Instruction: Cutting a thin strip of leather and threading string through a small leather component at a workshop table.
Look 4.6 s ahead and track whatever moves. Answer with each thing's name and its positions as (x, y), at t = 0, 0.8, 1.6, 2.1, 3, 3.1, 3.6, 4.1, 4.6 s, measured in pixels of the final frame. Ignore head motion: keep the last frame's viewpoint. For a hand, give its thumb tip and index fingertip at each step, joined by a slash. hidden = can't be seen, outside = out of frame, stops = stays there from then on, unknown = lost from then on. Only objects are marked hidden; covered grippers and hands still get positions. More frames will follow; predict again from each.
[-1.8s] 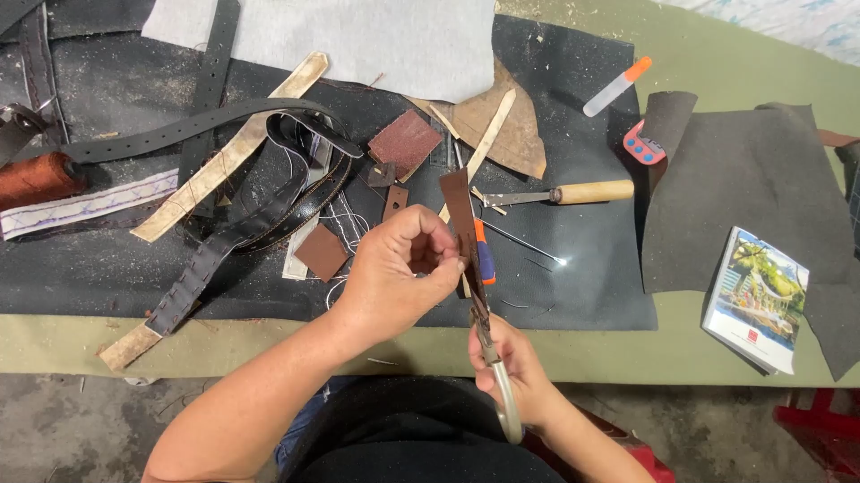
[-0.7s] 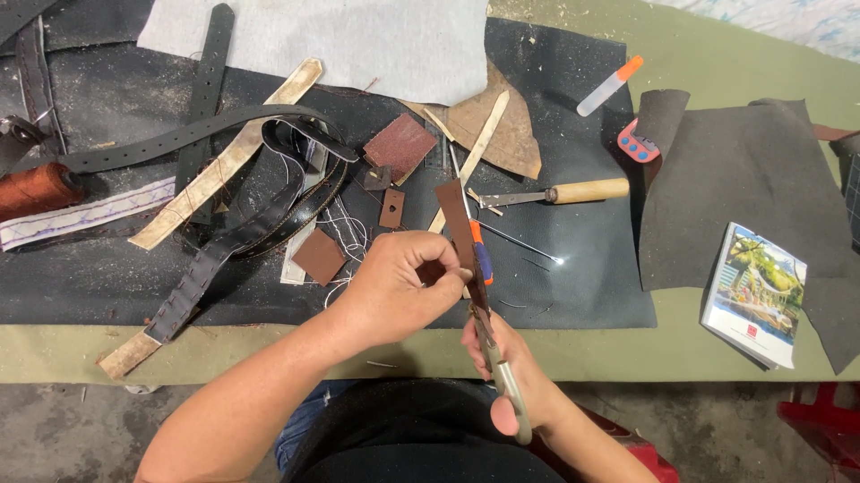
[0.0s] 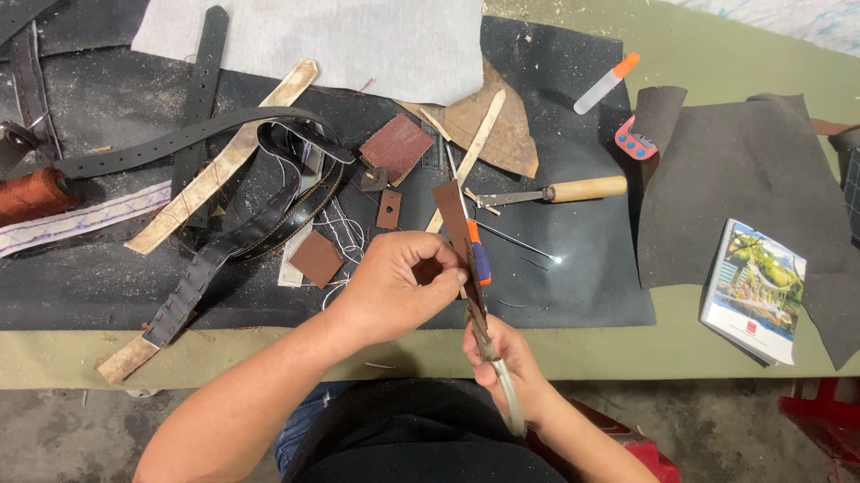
thin brown leather strip: (460, 237) (468, 259) (456, 253) (463, 260) (476, 272) (477, 271) (469, 287) (474, 284) (468, 271)
right hand: (487, 372)/(469, 355) (514, 406)/(460, 342) (455, 401)/(454, 336) (503, 441)/(453, 305) (490, 380)/(478, 359) (488, 380)/(477, 359) (483, 419)/(453, 315) (510, 402)/(477, 355) (488, 379)/(466, 330)

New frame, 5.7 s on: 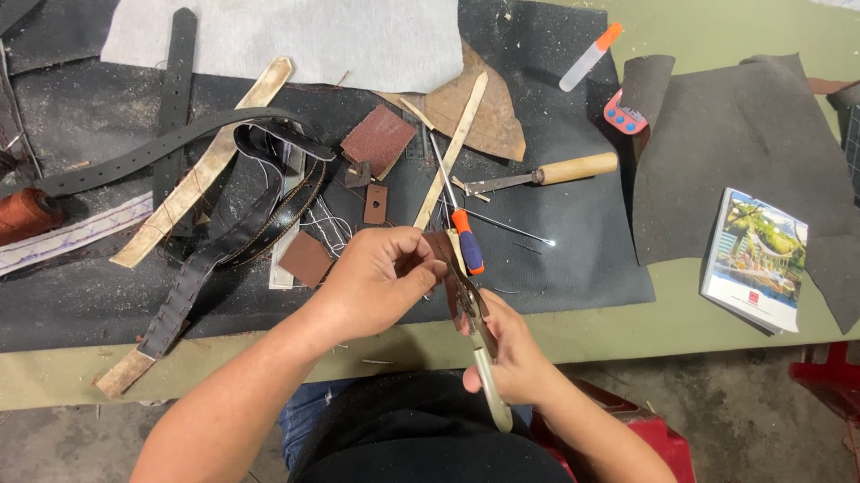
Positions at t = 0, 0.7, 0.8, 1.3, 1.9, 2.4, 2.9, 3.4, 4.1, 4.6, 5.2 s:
thin brown leather strip: (447, 271) (448, 268) (446, 268) (453, 268) (455, 275) (453, 283) (454, 272) (447, 279) (455, 282) (457, 284) (448, 294)
left hand: (439, 264)/(427, 281) (433, 256)/(427, 279) (426, 253)/(420, 278) (444, 264)/(420, 288) (446, 264)/(432, 281) (443, 267)/(431, 290) (442, 259)/(450, 270) (440, 262)/(434, 275) (447, 267)/(443, 282) (450, 268)/(452, 279) (448, 274)/(451, 279)
right hand: (472, 384)/(472, 338) (479, 369)/(465, 349) (480, 377)/(461, 348) (501, 390)/(468, 347) (483, 358)/(464, 347) (499, 386)/(443, 320) (472, 340)/(462, 340) (467, 412)/(454, 294) (497, 387)/(473, 342) (486, 376)/(466, 348) (475, 330)/(482, 319)

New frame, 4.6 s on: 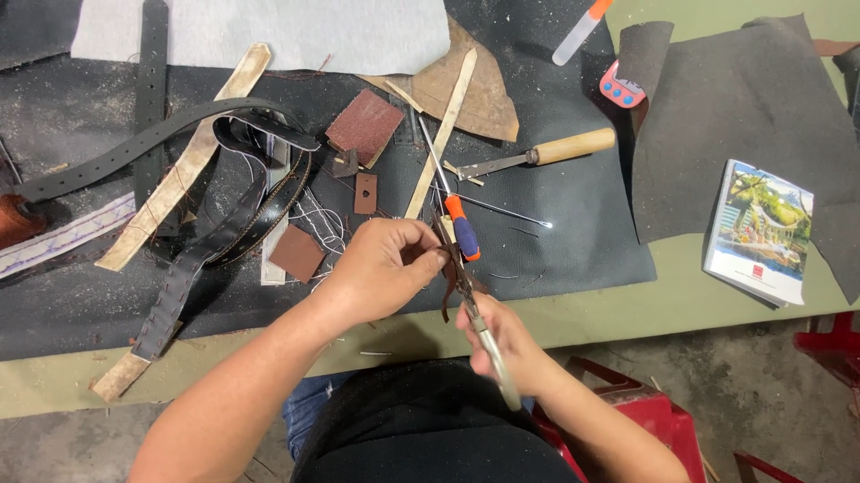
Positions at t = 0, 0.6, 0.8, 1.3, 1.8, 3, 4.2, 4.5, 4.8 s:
metal scissors: (469, 299) (484, 298) (531, 236) (524, 230) stops
thin brown leather strip: (449, 271) (440, 281) (405, 276) (331, 267) (257, 264) (381, 271) (512, 266) (511, 272) (506, 276)
black stitched leather strap: (230, 228) (230, 228) (230, 228) (230, 228) (230, 228) (230, 228) (217, 232) (216, 238) (200, 257)
left hand: (441, 255)/(444, 266) (439, 260)/(444, 266) (377, 268)/(383, 274) (331, 273)/(338, 265) (265, 264)/(267, 253) (390, 272)/(395, 266) (251, 257)/(234, 234) (240, 257)/(226, 236) (210, 291)/(202, 269)
right hand: (481, 364)/(462, 335) (471, 316)/(478, 304) (525, 271)/(546, 247) (479, 272)/(485, 264) (433, 292)/(432, 287) (444, 326)/(425, 317) (506, 263)/(502, 255) (516, 265)/(511, 259) (507, 267)/(504, 261)

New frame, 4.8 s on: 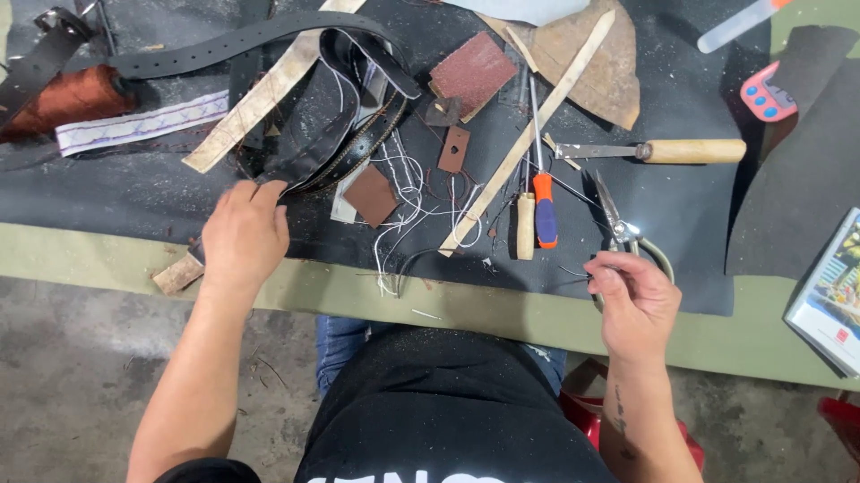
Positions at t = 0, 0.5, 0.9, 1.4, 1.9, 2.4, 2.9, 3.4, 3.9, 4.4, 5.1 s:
thin brown leather strip: (594, 275) (586, 294) (572, 293) (608, 283) (646, 249) (627, 309) (580, 302) (538, 240) (557, 255) (552, 249) (554, 263)
black stitched leather strap: (279, 174) (307, 155) (335, 129) (326, 156) (372, 255) (450, 331) (442, 345) (458, 324) (468, 326) (489, 325) (491, 329)
left hand: (282, 212)/(279, 188) (348, 146)/(326, 135) (373, 85)/(377, 65) (464, 119)/(450, 137) (534, 234)/(545, 166) (561, 292)/(569, 288) (550, 303)/(592, 255) (548, 254)/(547, 227) (541, 250)/(529, 241) (549, 259)/(545, 248) (559, 276)/(546, 249)
right hand: (598, 266)/(596, 259) (607, 280)/(606, 271) (591, 277)/(591, 262) (605, 256)/(604, 248) (644, 250)/(640, 245) (641, 350)/(642, 355) (614, 371)/(611, 367) (592, 318)/(580, 311) (578, 302)/(563, 288) (576, 262)/(578, 248) (563, 283)/(595, 277)

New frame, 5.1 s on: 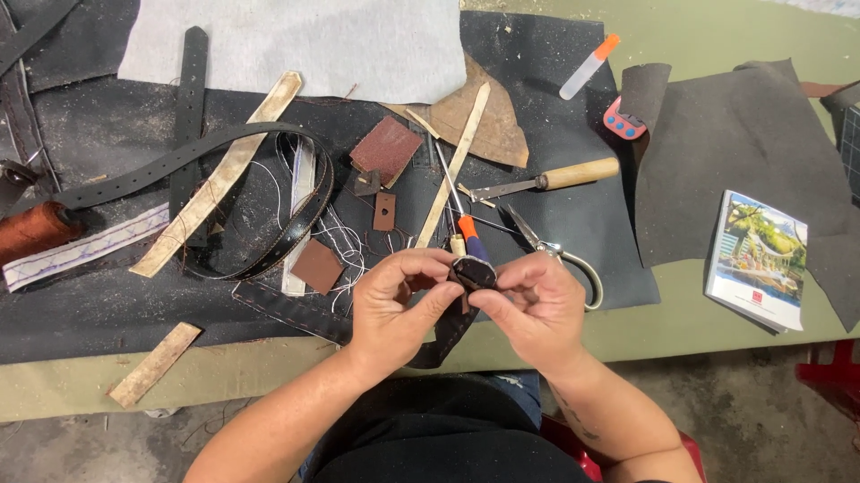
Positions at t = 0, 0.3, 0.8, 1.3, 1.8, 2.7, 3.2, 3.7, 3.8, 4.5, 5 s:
thin brown leather strip: (466, 282) (465, 283) (464, 283) (473, 270) (474, 259) (485, 278) (479, 288) (477, 296) (476, 299) (477, 302) (474, 291)
black stitched leather strap: (430, 352) (429, 353) (433, 353) (437, 352) (417, 345) (389, 334) stops
left hand: (467, 289)/(453, 270) (451, 276)/(440, 256) (457, 284)/(456, 263) (462, 298)/(459, 258) (449, 272)/(447, 266) (469, 276)/(487, 263) (470, 291)/(481, 272) (464, 294)/(474, 286) (463, 292)/(473, 286) (471, 309)/(479, 301) (459, 298)/(464, 299)
right hand: (481, 298)/(505, 287) (465, 325)/(489, 293) (475, 289)/(484, 278) (487, 277)/(494, 274) (493, 269)/(494, 268) (483, 283)/(486, 281) (493, 296)/(493, 290) (494, 303)/(490, 296) (492, 305)/(489, 300) (486, 304)/(480, 303) (485, 299)/(490, 289)

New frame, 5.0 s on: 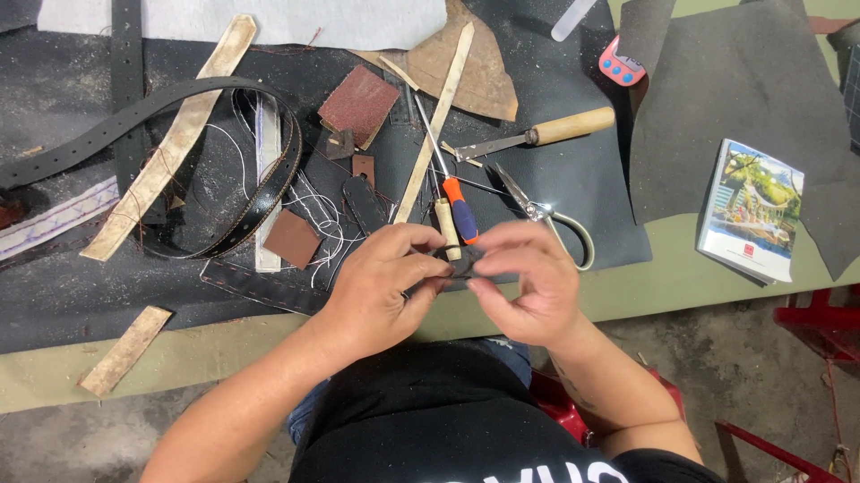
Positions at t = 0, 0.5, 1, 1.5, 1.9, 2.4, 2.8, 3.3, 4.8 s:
thin brown leather strip: (458, 266) (451, 253) (460, 258) (453, 253) (238, 228) (258, 217) (216, 241) (217, 245) (362, 298)
white string: (324, 227) (324, 227) (324, 227) (324, 227) (324, 227) (324, 227) (324, 227) (324, 227) (353, 229)
left hand: (443, 273)/(448, 275) (440, 270)/(442, 269) (451, 272)/(453, 269) (445, 261)/(445, 263) (243, 239)/(232, 234) (271, 228)/(262, 229) (224, 249)/(222, 250) (225, 248)/(222, 251) (360, 316)/(356, 322)
right hand: (471, 274)/(476, 264) (454, 296)/(460, 258) (466, 267)/(461, 265) (460, 262)/(462, 261) (513, 247)/(513, 239) (513, 274)/(492, 276) (581, 432)/(558, 441) (505, 382)/(496, 372) (431, 291)/(428, 290)

